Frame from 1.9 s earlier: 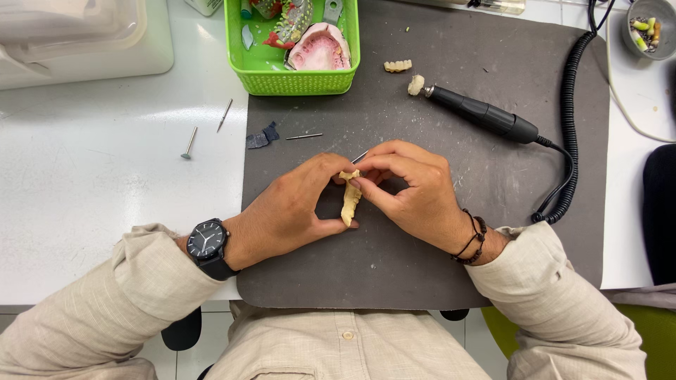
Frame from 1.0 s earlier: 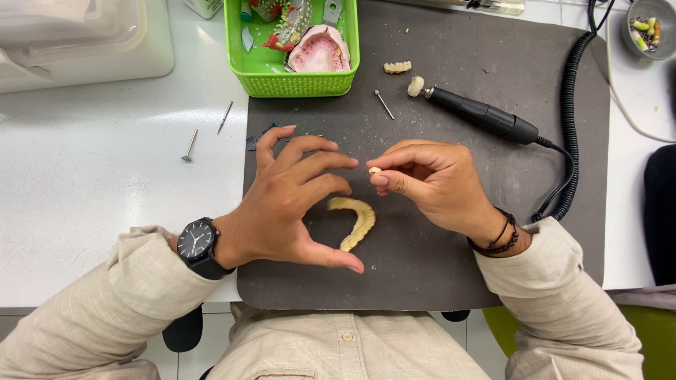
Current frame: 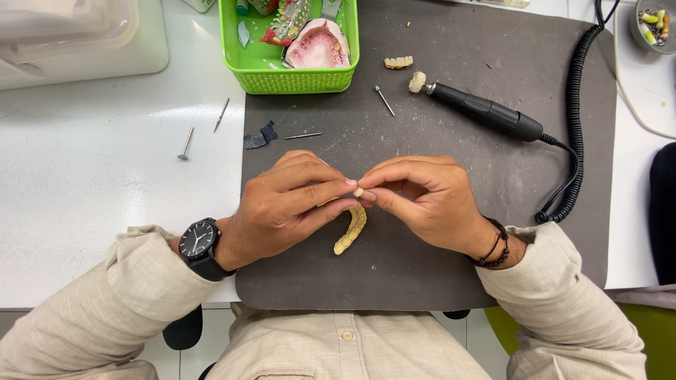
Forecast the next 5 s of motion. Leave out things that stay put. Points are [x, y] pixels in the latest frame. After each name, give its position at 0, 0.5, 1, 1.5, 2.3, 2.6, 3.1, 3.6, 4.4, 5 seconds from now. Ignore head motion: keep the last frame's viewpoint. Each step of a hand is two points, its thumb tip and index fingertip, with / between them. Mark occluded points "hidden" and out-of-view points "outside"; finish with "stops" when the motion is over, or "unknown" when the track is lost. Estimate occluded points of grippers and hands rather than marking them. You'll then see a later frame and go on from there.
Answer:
small ivory tooth crown: [358, 192] [358, 198] [353, 192] [334, 169] stops
small ivory tooth crown: hidden hidden hidden hidden [362, 196] [359, 212] [354, 205] [352, 194] stops
left hand: [351, 209]/[354, 186] [350, 208]/[352, 192] [344, 200]/[345, 187] [336, 189]/[338, 170] [350, 212]/[359, 191] [354, 227]/[355, 206] [350, 215]/[345, 203] [347, 202]/[344, 187] [348, 212]/[347, 193] [352, 217]/[345, 196]
right hand: [371, 195]/[365, 183] [371, 197]/[364, 192] [367, 194]/[359, 187] [359, 211]/[360, 200] [368, 200]/[367, 190] [363, 217]/[368, 206] [359, 209]/[360, 200] [361, 197]/[359, 187] [362, 198]/[360, 191] [362, 201]/[359, 194]

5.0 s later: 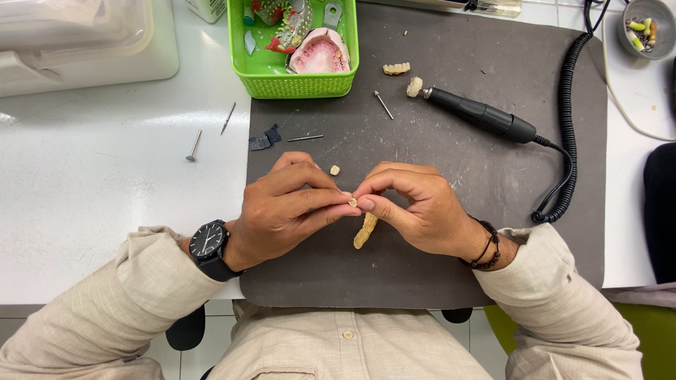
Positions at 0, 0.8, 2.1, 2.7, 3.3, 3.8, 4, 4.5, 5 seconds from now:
small ivory tooth crown: [353, 202] [358, 199] [372, 202] [371, 206] [368, 207] [364, 210] hidden hidden hidden
left hand: [353, 219]/[346, 198] [350, 211]/[353, 195] [353, 226]/[354, 190] [353, 237]/[351, 199] stops
right hand: [363, 203]/[361, 198] [360, 202]/[370, 189] [379, 204]/[374, 191] [379, 210]/[377, 191] [375, 214]/[374, 203] [366, 218]/[364, 194] [368, 220]/[366, 193] [368, 217]/[364, 196] [371, 230]/[368, 210]

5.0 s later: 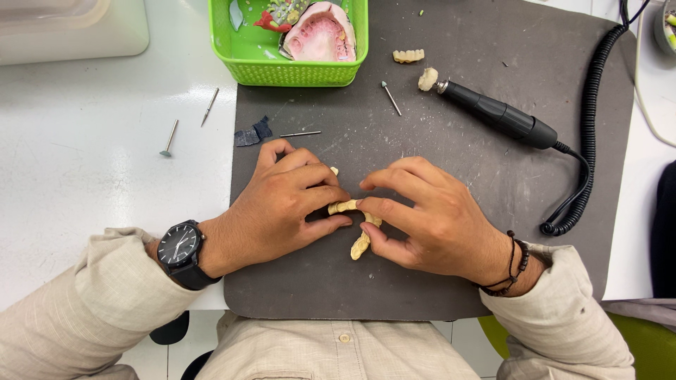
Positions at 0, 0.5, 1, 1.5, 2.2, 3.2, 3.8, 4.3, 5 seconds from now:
yellow dental arch model: [371, 217] [374, 196] [376, 209] [363, 176] [374, 170] [358, 200] [359, 201] [358, 202] [349, 194]
small ivory tooth crown: [334, 170] [334, 170] [334, 170] [326, 158] [316, 141] hidden hidden hidden hidden
left hand: [345, 227]/[344, 202] [347, 204]/[341, 186] [352, 217]/[348, 193] [334, 181]/[319, 157] [314, 151]/[309, 140] [340, 209]/[344, 192] [342, 216]/[340, 201] [340, 213]/[335, 197] [341, 210]/[343, 176]
right hand: [366, 227]/[364, 207] [372, 212]/[370, 176] [362, 218]/[366, 198] [386, 189]/[360, 156] [370, 189]/[361, 161] [355, 224]/[347, 186] [354, 223]/[346, 186] [352, 225]/[346, 184] [359, 216]/[356, 179]

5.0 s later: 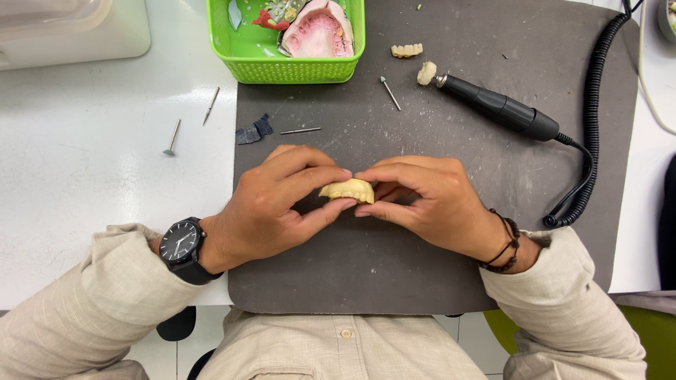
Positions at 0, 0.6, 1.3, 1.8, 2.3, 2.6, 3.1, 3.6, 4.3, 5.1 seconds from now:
yellow dental arch model: [352, 190] [351, 196] [356, 193] [369, 183] [367, 185] [362, 190] [361, 188] [355, 156] [360, 165] [372, 234]
left hand: [343, 206]/[345, 173] [344, 215]/[342, 187] [342, 212]/[347, 183] [351, 221]/[355, 187] [339, 201]/[350, 182] [342, 206]/[353, 178] [344, 202]/[355, 167] [336, 170]/[349, 135] [341, 177]/[355, 145] [354, 245]/[366, 217]
right hand: [361, 213]/[358, 175] [361, 204]/[362, 179] [368, 217]/[365, 180] [368, 212]/[371, 158] [372, 199]/[375, 160] [370, 209]/[366, 181] [368, 208]/[367, 178] [362, 173]/[361, 144] [366, 183]/[363, 151] [375, 251]/[391, 208]

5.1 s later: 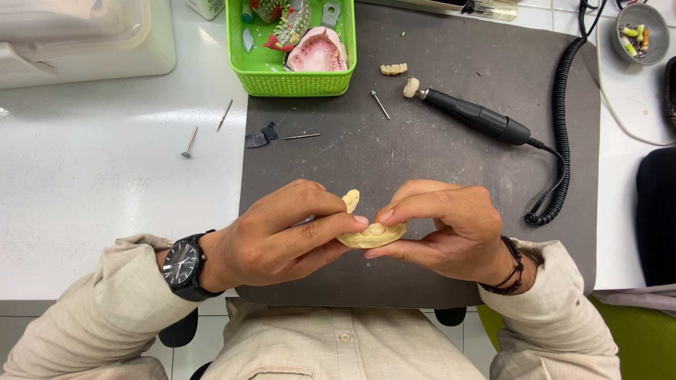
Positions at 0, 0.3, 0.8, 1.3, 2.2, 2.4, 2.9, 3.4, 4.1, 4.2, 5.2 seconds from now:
yellow dental arch model: [369, 235] [367, 239] [367, 239] [366, 238] [368, 246] [368, 247] [365, 234] [365, 236] [354, 218] stops
left hand: [352, 247]/[362, 217] [352, 252]/[361, 221] [352, 251]/[362, 222] [351, 252]/[361, 223] [352, 255]/[358, 226] [351, 256]/[359, 226] [349, 242]/[366, 221] [348, 251]/[367, 231] [344, 243]/[359, 226] stops
right hand: [372, 253]/[385, 210] [372, 260]/[381, 219] [371, 262]/[380, 223] [373, 262]/[377, 228] [375, 270]/[388, 220] [375, 270]/[388, 222] [384, 242]/[385, 217] [380, 241]/[387, 222] [391, 236]/[410, 205] [389, 237]/[408, 205] [378, 238]/[381, 228]

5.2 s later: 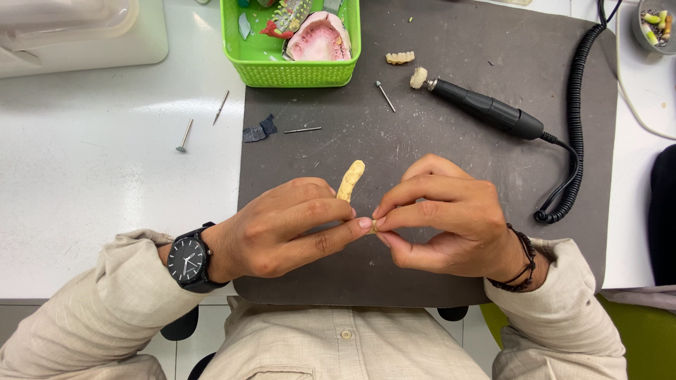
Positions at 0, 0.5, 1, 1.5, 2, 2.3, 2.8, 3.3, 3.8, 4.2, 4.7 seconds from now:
yellow dental arch model: [354, 212] [354, 214] [351, 222] [352, 199] [353, 181] [350, 179] [358, 212] [362, 185] [356, 198] [354, 205] [372, 182]
left hand: [349, 241]/[366, 222] [346, 239]/[365, 222] [355, 240]/[368, 229] [343, 223]/[372, 210] [351, 213]/[364, 156] [349, 207]/[362, 155] [349, 235]/[385, 190] [343, 191]/[359, 163] [350, 213]/[358, 181] [349, 217]/[357, 186] [347, 197]/[348, 147]
right hand: [381, 233]/[384, 224] [381, 236]/[381, 205] [375, 236]/[390, 208] [375, 223]/[401, 200] [365, 229]/[390, 211] [360, 227]/[380, 213] [374, 210]/[385, 188] [375, 207]/[364, 167] [375, 206]/[369, 179] [371, 212]/[370, 186] [376, 197]/[367, 166]

